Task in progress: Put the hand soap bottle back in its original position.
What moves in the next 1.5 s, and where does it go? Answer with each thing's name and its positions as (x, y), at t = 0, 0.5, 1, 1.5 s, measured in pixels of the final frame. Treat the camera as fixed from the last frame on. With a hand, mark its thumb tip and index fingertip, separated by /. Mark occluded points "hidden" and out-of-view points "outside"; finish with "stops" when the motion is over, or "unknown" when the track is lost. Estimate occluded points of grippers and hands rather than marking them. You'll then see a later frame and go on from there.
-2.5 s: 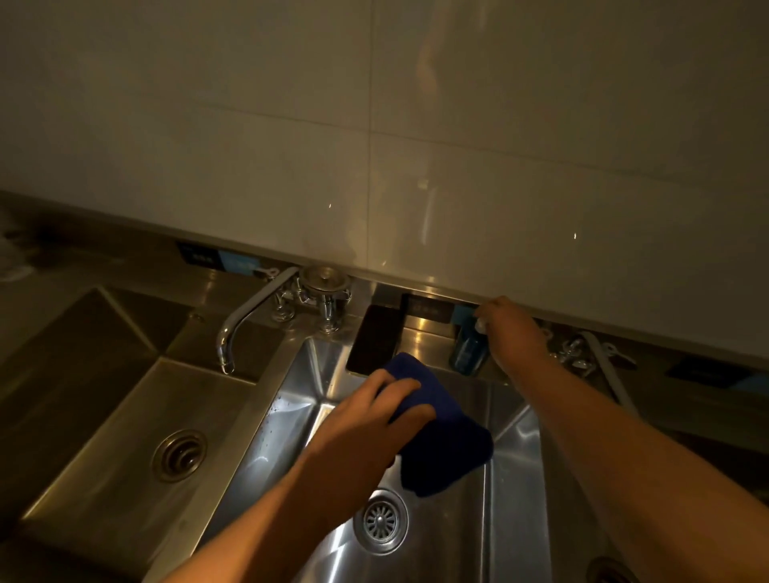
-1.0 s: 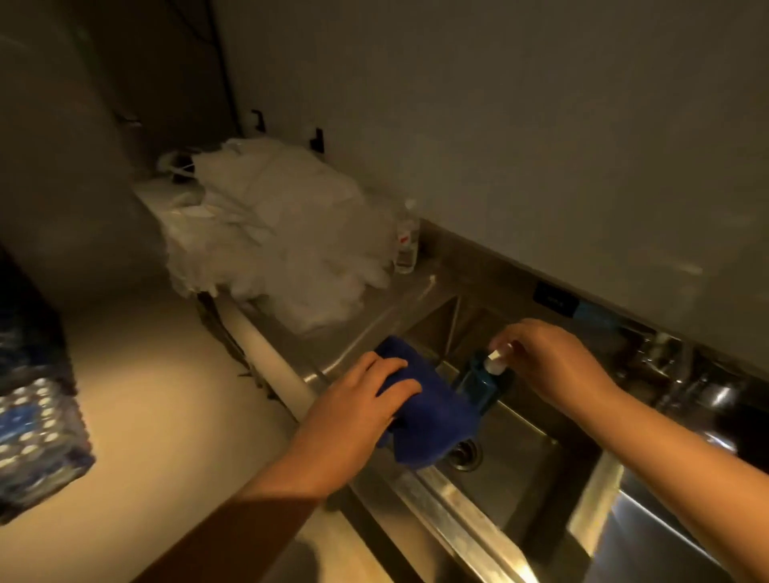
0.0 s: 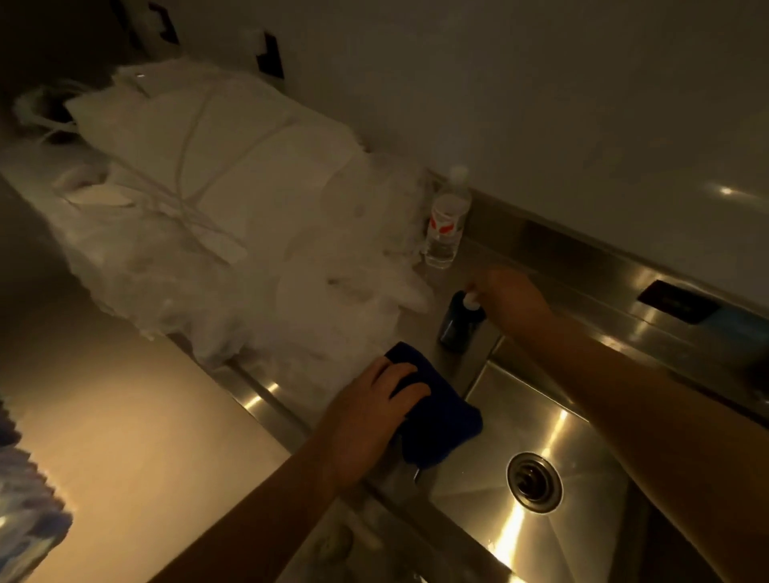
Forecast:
blue rag: (429, 408) (398, 396) (393, 407) (390, 399)
left hand: (402, 436)/(424, 388) (363, 408)/(397, 381) (389, 406)/(422, 391) (390, 421)/(417, 386)
right hand: (473, 302)/(470, 288) (435, 358)/(440, 355) (401, 427)/(414, 432) (395, 429)/(411, 402)

